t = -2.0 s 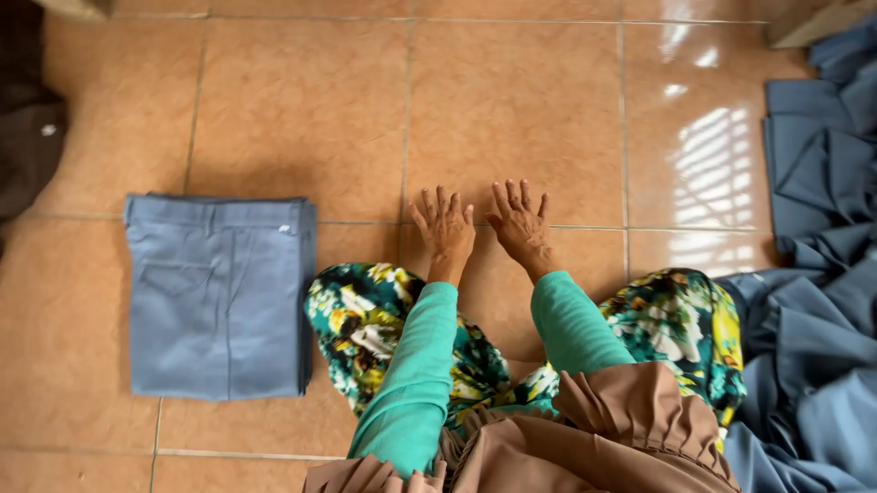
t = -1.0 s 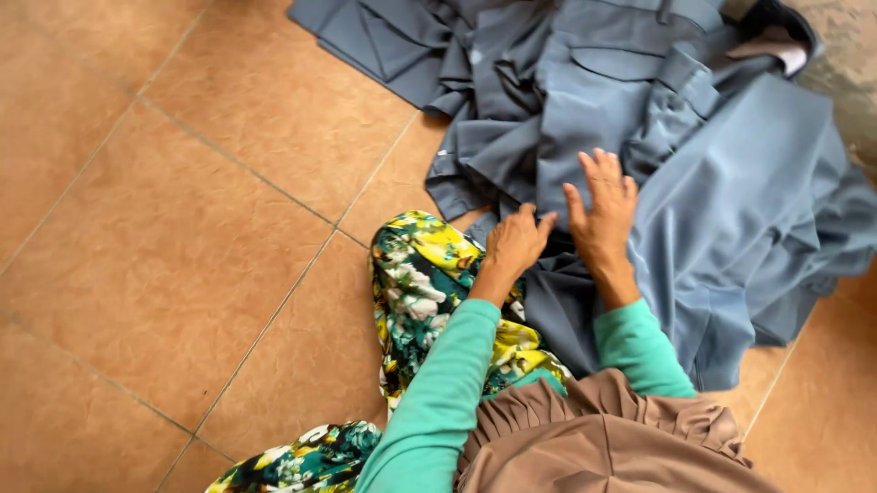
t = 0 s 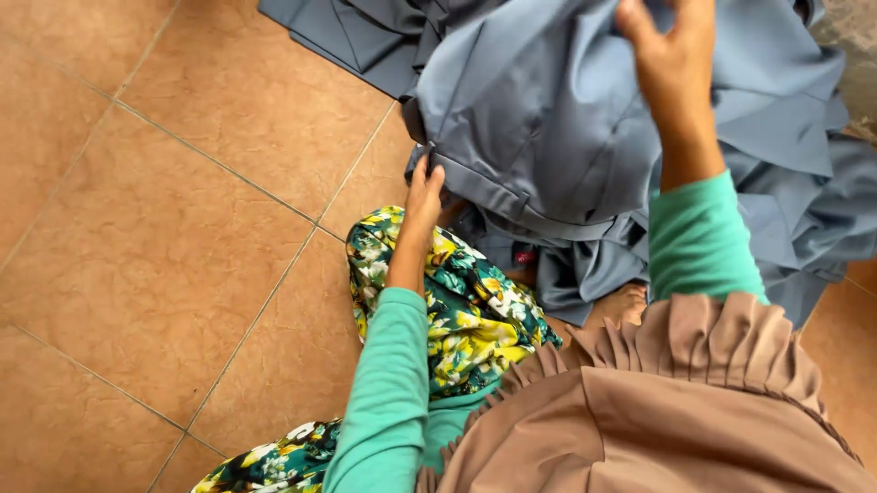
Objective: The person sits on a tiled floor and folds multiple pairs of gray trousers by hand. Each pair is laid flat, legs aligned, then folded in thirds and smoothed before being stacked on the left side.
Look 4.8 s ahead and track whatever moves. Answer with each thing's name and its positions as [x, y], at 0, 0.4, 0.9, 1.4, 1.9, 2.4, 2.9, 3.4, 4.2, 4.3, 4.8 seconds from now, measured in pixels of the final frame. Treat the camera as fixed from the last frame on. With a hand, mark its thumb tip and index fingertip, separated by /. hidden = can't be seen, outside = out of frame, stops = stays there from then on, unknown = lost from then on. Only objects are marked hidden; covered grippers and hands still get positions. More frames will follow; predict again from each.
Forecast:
gray trousers: [603, 123] [596, 107] [506, 90] [504, 102] [466, 98] [433, 131] [408, 156] [338, 192] [233, 275] [168, 318] [182, 321]
left hand: [439, 164]/[429, 152] [453, 183]/[454, 175] [319, 66]/[319, 60] [385, 199]/[367, 195] [407, 198]/[385, 200] [298, 191]/[304, 191] [307, 200]/[320, 218] [193, 261]/[232, 259] outside/[144, 483] [97, 474]/[160, 460] [129, 411]/[158, 380]

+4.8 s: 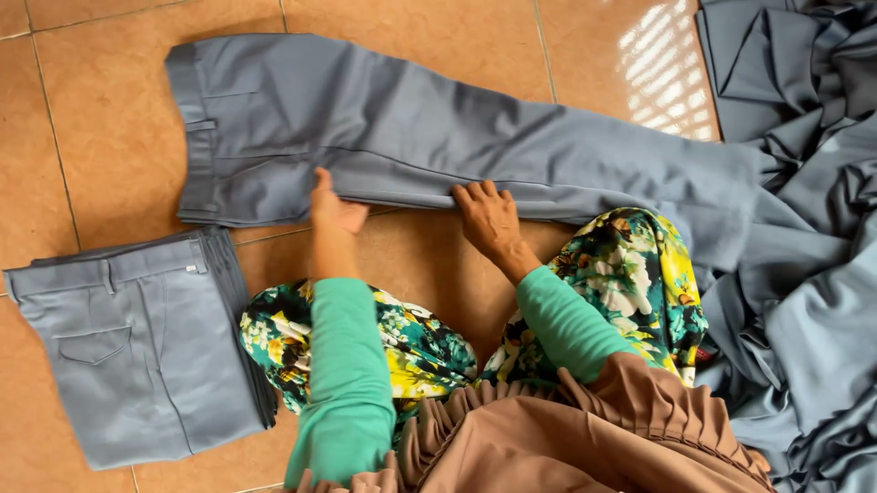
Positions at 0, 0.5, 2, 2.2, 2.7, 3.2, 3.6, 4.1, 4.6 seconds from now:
gray trousers: [459, 144] [376, 149] [380, 141] [372, 142] [375, 136] [387, 133] [387, 140] [392, 137] [389, 148]
left hand: [316, 165]/[344, 161] [293, 200]/[300, 214] [385, 181]/[389, 183] [399, 196]/[397, 205] [392, 186]/[394, 194] [408, 182]/[411, 196] [387, 181]/[391, 192] [388, 193]/[390, 201] [375, 201]/[378, 217]
right hand: [465, 206]/[456, 193] [506, 200]/[484, 176] [665, 180]/[669, 182] [640, 198]/[653, 199] [655, 125]/[672, 121] [667, 123]/[677, 122] [683, 170]/[706, 145] [720, 122]/[723, 96] [666, 192]/[658, 171]

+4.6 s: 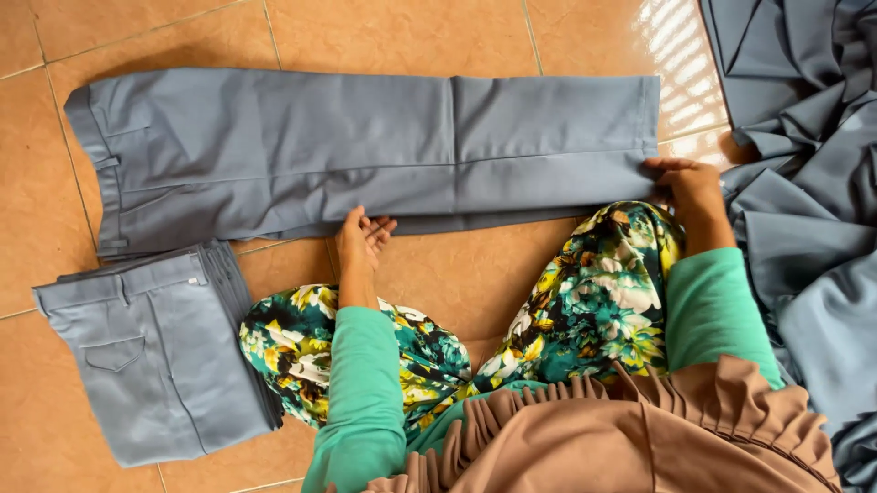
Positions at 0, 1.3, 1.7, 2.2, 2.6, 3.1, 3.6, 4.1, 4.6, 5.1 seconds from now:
gray trousers: [370, 151] [376, 155] [426, 148] [357, 156] [348, 150] [340, 157] [436, 167] [419, 161] [437, 161] [439, 166]
left hand: [361, 203]/[364, 219] [441, 192]/[433, 172] [510, 201]/[507, 172] [367, 176]/[396, 170] [369, 184]/[356, 186] [363, 218]/[353, 195] [475, 261]/[468, 221] [507, 258]/[510, 270] [378, 192]/[358, 185] [356, 226]/[337, 211]
right hand: [662, 181]/[652, 159] [624, 156]/[634, 146] [699, 107]/[702, 76] [414, 148]/[419, 120] [534, 163]/[546, 146] [520, 177]/[528, 178] [546, 152]/[550, 142] [462, 218]/[460, 194] [491, 216]/[482, 190] [502, 205]/[497, 177]

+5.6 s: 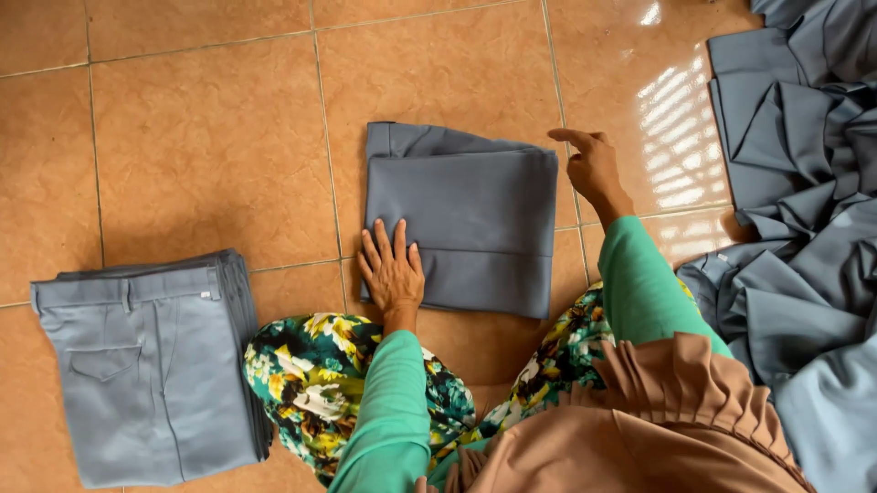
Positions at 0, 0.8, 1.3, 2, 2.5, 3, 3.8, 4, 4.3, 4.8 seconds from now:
gray trousers: [460, 219] [464, 213] [447, 208] [447, 208] [447, 208] [454, 228] [433, 242] [439, 230] [458, 215] [464, 219]
left hand: [412, 247]/[401, 221] [410, 246]/[399, 218] [401, 247]/[386, 220] [399, 248]/[381, 223] [395, 254]/[370, 232] [405, 279]/[372, 265] [467, 244]/[464, 230] [463, 301]/[472, 324] [424, 286]/[422, 288] [448, 292]/[421, 283]
right hand: [577, 160]/[552, 138] [532, 158]/[540, 151] [411, 246]/[408, 208] [450, 252]/[462, 216] [492, 245]/[508, 210] [482, 328]/[487, 262] [483, 294]/[487, 278] [490, 284]/[494, 272] [507, 271]/[514, 263] [475, 291]/[478, 285]

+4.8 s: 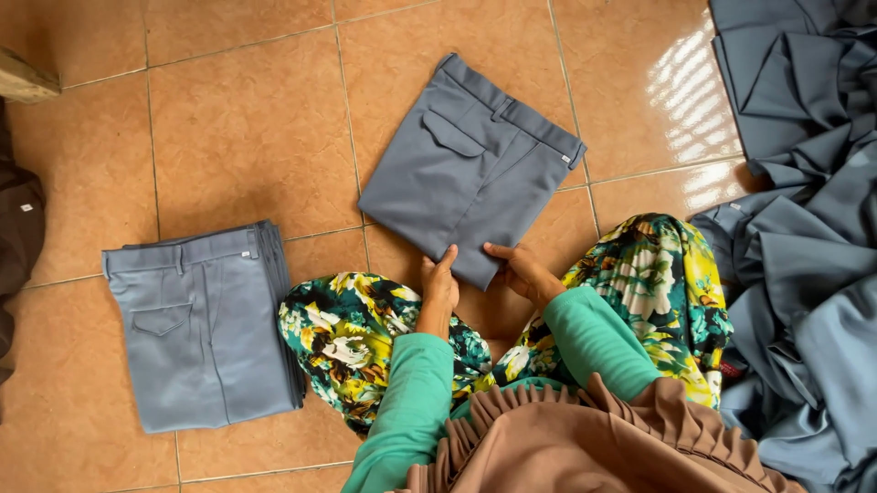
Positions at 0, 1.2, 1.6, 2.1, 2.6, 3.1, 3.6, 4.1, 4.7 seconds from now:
gray trousers: [473, 171] [277, 187] [150, 337] [188, 330] stops
left hand: [460, 240]/[435, 236] [191, 289]/[179, 270] [149, 420]/[137, 428] [214, 411]/[190, 433] [194, 386]/[145, 399] [224, 296]/[189, 289] [251, 266]/[211, 265] [367, 223]/[343, 207] [533, 179]/[516, 153]
right hand: [485, 234]/[489, 234] [317, 81]/[326, 80] [198, 253]/[220, 242] [232, 253]/[250, 237] [230, 254]/[214, 221] [240, 290]/[198, 270] [274, 263]/[242, 236] [376, 230]/[364, 195] [556, 183]/[573, 148]

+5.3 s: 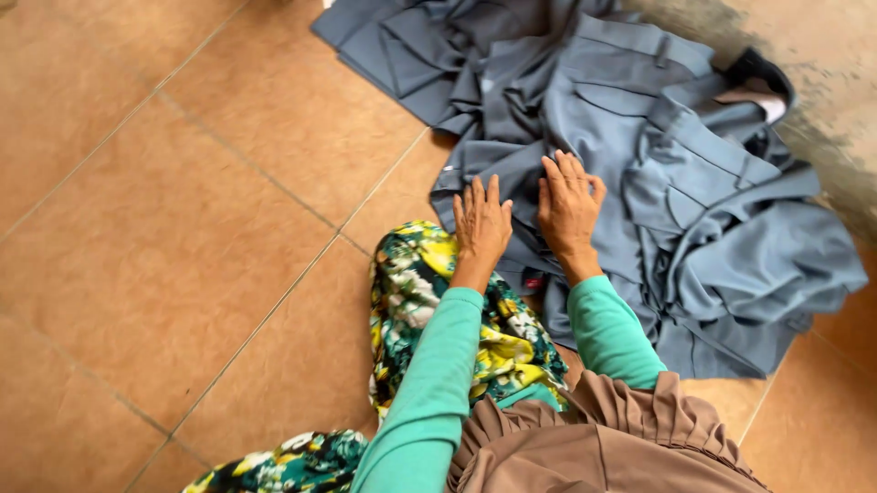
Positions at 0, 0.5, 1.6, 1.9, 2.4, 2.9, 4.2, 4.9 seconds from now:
gray trousers: [726, 219] [748, 219] [643, 155] [622, 155] [698, 147] [576, 179] [507, 197] [427, 243]
left hand: [509, 204]/[492, 176] [553, 228]/[535, 196] [496, 230]/[487, 213] [485, 232]/[485, 219] [499, 168]/[490, 146] [400, 195]/[396, 191] [329, 136]/[324, 140] [226, 259]/[199, 264]
right hand: [541, 182]/[546, 158] [667, 207]/[691, 175] [460, 102]/[473, 59] [629, 214]/[658, 186] [656, 188]/[645, 173] [508, 211]/[483, 212] [439, 134]/[411, 130] [323, 232]/[298, 225]

